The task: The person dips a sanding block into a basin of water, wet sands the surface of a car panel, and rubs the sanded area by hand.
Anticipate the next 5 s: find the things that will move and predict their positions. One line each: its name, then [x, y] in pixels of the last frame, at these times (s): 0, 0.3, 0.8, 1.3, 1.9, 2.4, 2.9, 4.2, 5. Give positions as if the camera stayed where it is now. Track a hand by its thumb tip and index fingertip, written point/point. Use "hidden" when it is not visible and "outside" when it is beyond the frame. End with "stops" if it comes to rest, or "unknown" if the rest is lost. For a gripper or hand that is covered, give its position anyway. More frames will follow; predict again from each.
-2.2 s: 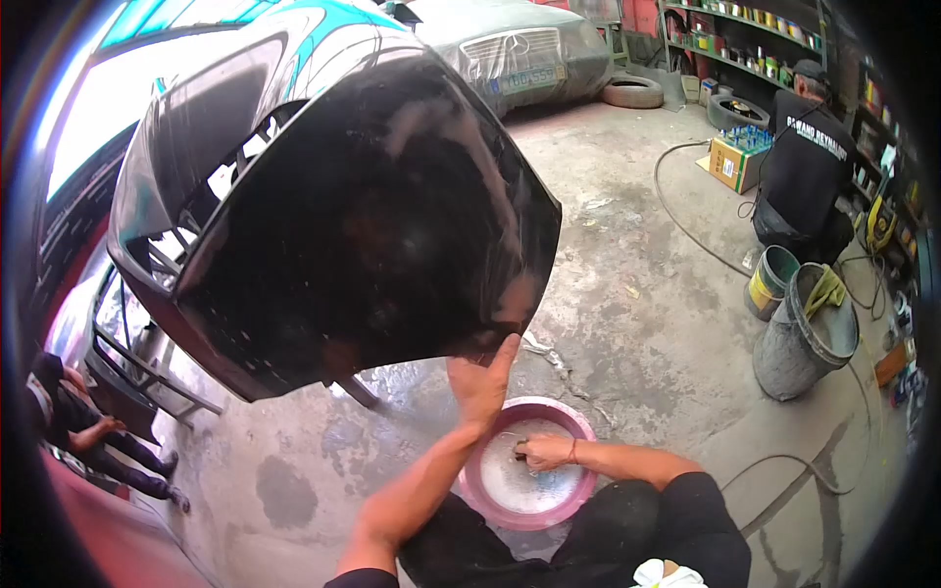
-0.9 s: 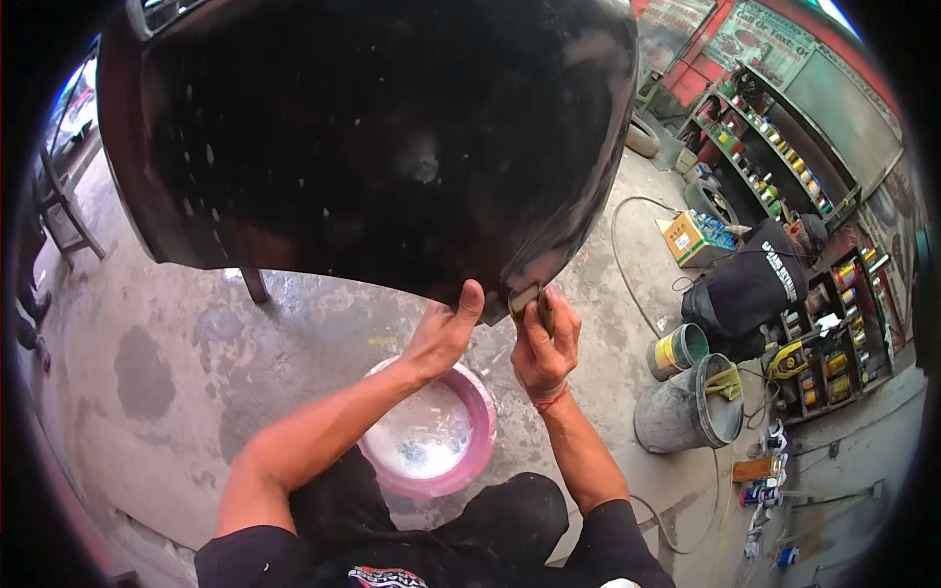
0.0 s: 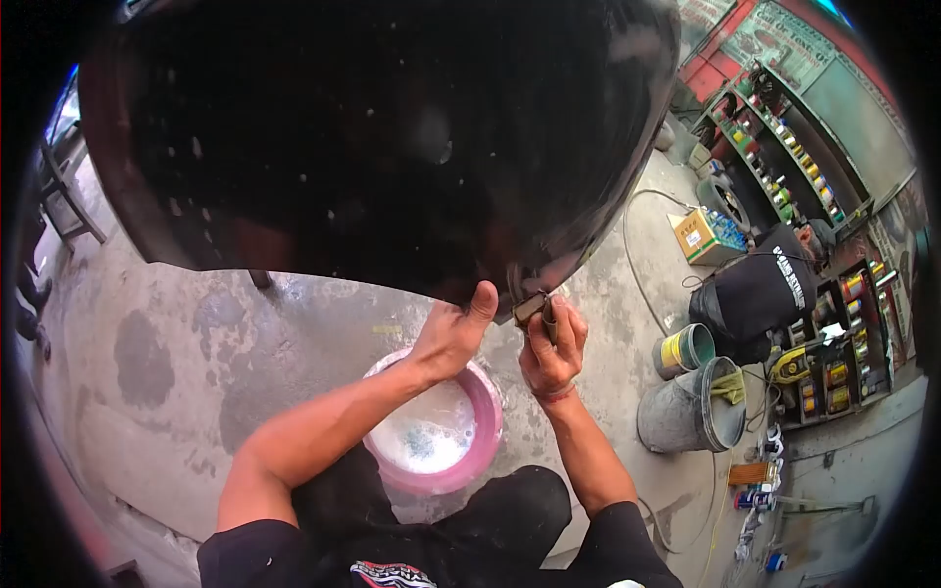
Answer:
sanding block wrapped in sandpaper: [535, 310] [545, 303] [547, 274] [565, 287] [558, 293] [545, 302] [540, 267] [541, 305] [527, 279]
left hand: [495, 284]/[493, 269] [498, 287]/[494, 250] [503, 285]/[500, 272] [500, 280]/[494, 256] [506, 285]/[500, 272] [493, 277]/[497, 259] [494, 297]/[493, 273] [445, 284]/[480, 295] [447, 300]/[481, 280]
right hand: [531, 316]/[527, 307] [534, 307]/[537, 292] [537, 293]/[541, 275] [540, 301]/[559, 286] [538, 304]/[558, 288] [540, 309]/[541, 295] [532, 290]/[537, 271] [522, 312]/[537, 300] [522, 298]/[523, 282]

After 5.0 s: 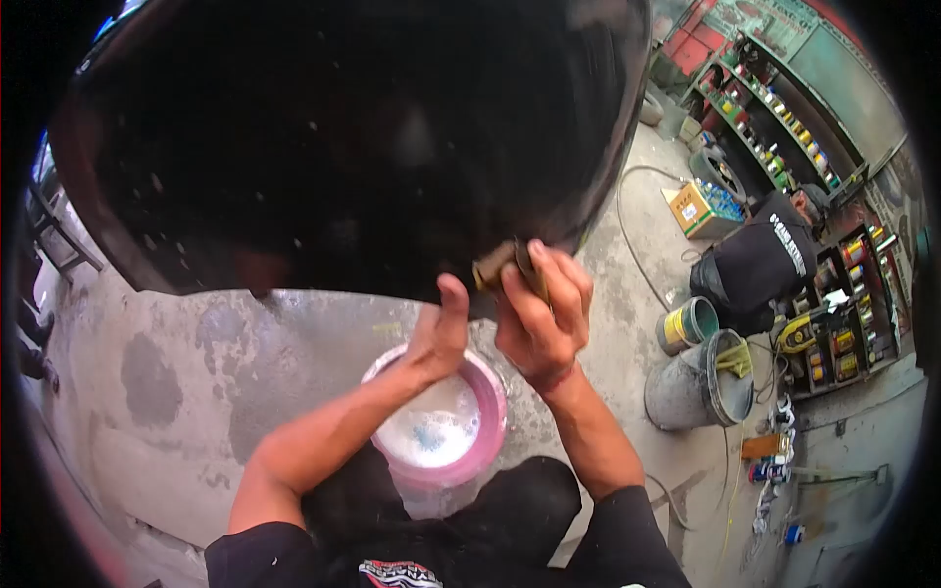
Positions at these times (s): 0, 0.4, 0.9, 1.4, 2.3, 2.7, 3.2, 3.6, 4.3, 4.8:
sanding block wrapped in sandpaper: [506, 266] [512, 275] [513, 287] [460, 381] [426, 379] [412, 379] [543, 290] [543, 294] [537, 291] [546, 290]
left hand: [430, 294]/[468, 271] [434, 279]/[476, 279] [445, 278]/[471, 273] [424, 274]/[473, 272] [326, 271]/[366, 262] [437, 227]/[473, 226] [490, 211]/[537, 215] [491, 227]/[544, 225] [469, 232]/[519, 233] [478, 215]/[535, 220]
right hand: [505, 286]/[501, 271] [515, 293]/[514, 281] [517, 299]/[512, 289] [471, 400]/[463, 392] [403, 418]/[402, 411] [407, 377]/[422, 381] [530, 277]/[553, 283] [524, 283]/[545, 281] [505, 277]/[537, 277] [531, 281]/[550, 281]

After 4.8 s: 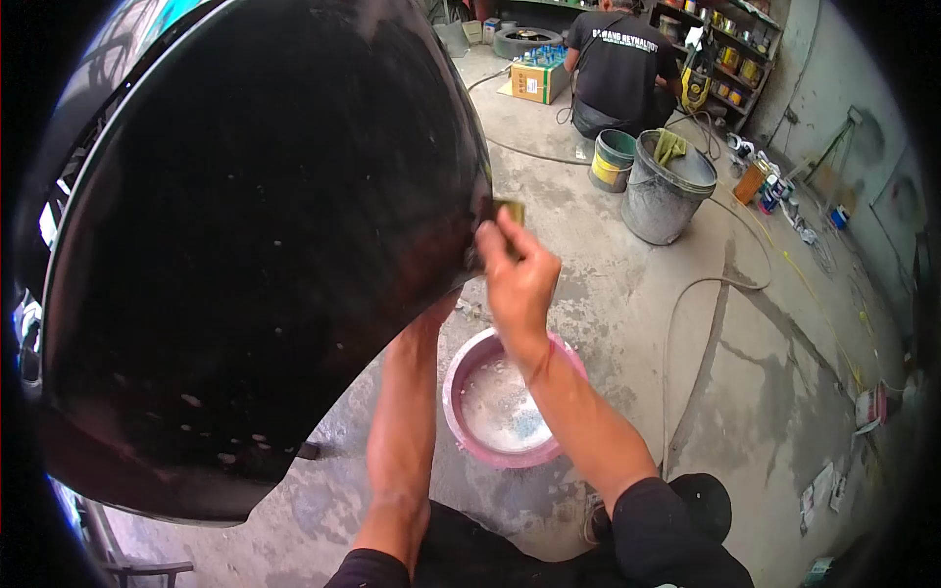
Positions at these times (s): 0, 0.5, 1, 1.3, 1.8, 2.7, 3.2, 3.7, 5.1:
sanding block wrapped in sandpaper: [501, 225] [490, 235] [490, 249] [492, 244] [489, 241] [484, 252] [482, 252] [489, 248] [485, 230]
left hand: [409, 224]/[446, 190] [409, 238]/[448, 208] [406, 263]/[439, 231] [400, 240]/[438, 208] [396, 238]/[427, 208] [405, 248]/[429, 216] [404, 232]/[437, 211] [405, 242]/[440, 207] [409, 241]/[450, 208]
right hand: [486, 228]/[497, 217] [476, 240]/[490, 228] [477, 255]/[486, 241] [478, 241]/[489, 226] [473, 249]/[487, 236] [460, 271]/[479, 245] [469, 268]/[481, 249] [475, 264]/[490, 244] [467, 248]/[477, 224]

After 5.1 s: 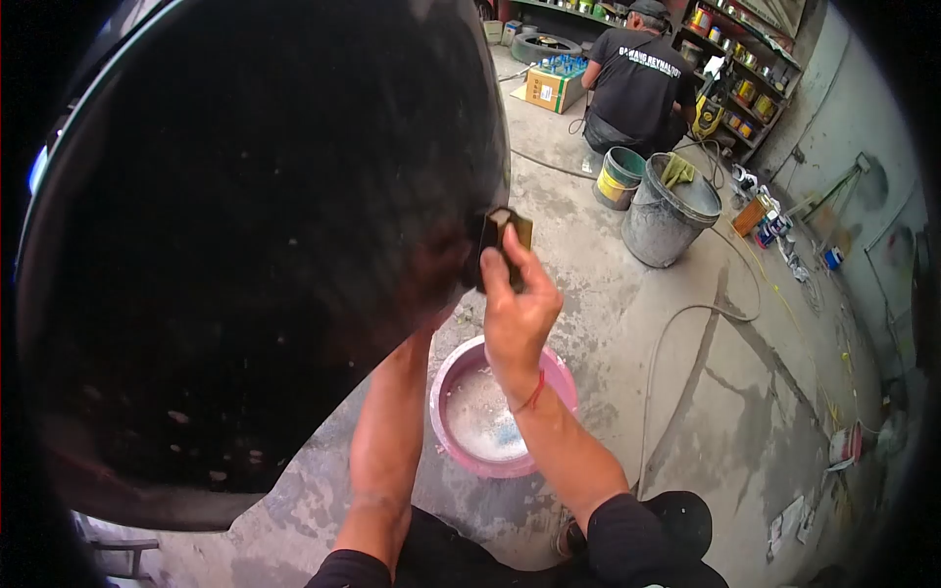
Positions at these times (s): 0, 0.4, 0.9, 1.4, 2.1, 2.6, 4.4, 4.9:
sanding block wrapped in sandpaper: [506, 238] [483, 279] [490, 273] [496, 261] [524, 190] [503, 325] [518, 183] [504, 221]
left hand: [425, 240]/[468, 210] [417, 231]/[474, 202] [391, 235]/[450, 201] [407, 239]/[452, 206] [420, 232]/[453, 200] [413, 216]/[461, 194] [416, 219]/[453, 196] unknown
right hand: [486, 256]/[497, 231] [472, 293]/[489, 263] [477, 288]/[494, 261] [481, 282]/[494, 251] [509, 196]/[520, 177] [512, 325]/[500, 304] [495, 218]/[512, 187] [489, 244]/[507, 209]

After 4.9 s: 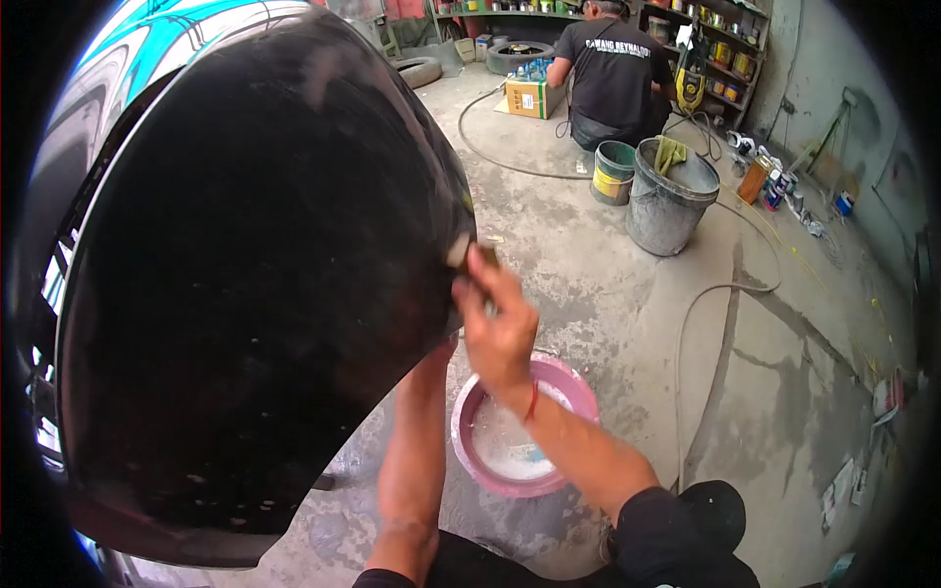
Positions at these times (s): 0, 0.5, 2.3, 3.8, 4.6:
sanding block wrapped in sandpaper: [470, 257] [467, 284] [474, 275] [472, 277] [479, 204]
right hand: [460, 282]/[470, 246] [458, 291]/[466, 255] [464, 280]/[474, 248] [464, 283]/[473, 253] [470, 245]/[478, 218]

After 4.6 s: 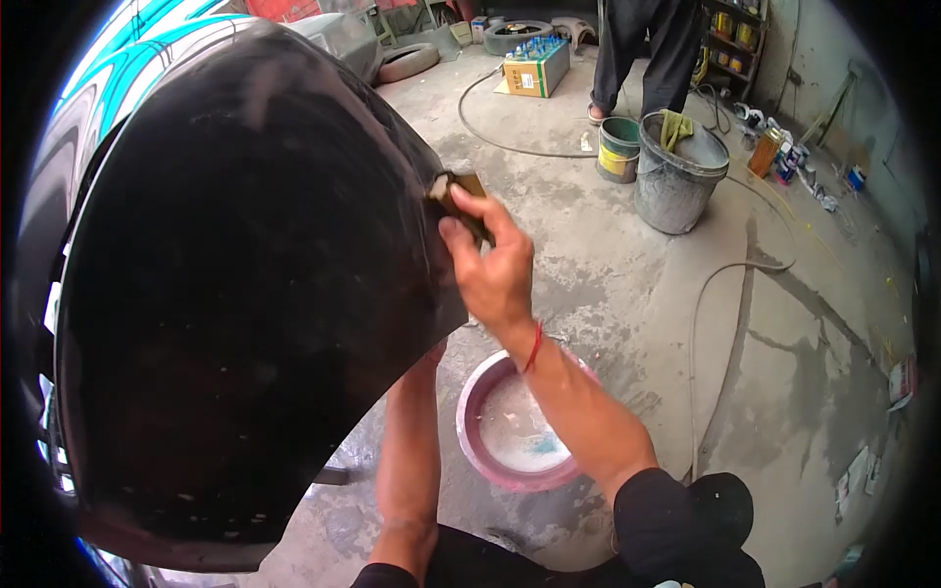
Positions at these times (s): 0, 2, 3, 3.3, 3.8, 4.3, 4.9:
sanding block wrapped in sandpaper: [457, 198] [474, 280] [461, 300] [470, 268] [507, 404] [522, 404] [478, 355]
left hand: [393, 278]/[415, 242] [399, 284]/[419, 246] [421, 279]/[434, 255] [413, 297]/[419, 261] [433, 299]/[438, 272] [452, 311]/[456, 304] [487, 363]/[464, 349]
right hand: [450, 244]/[457, 214] [460, 293]/[469, 269] [438, 316]/[450, 296] [451, 280]/[468, 260] [510, 415]/[500, 407] [514, 391]/[507, 400] [481, 341]/[464, 353]

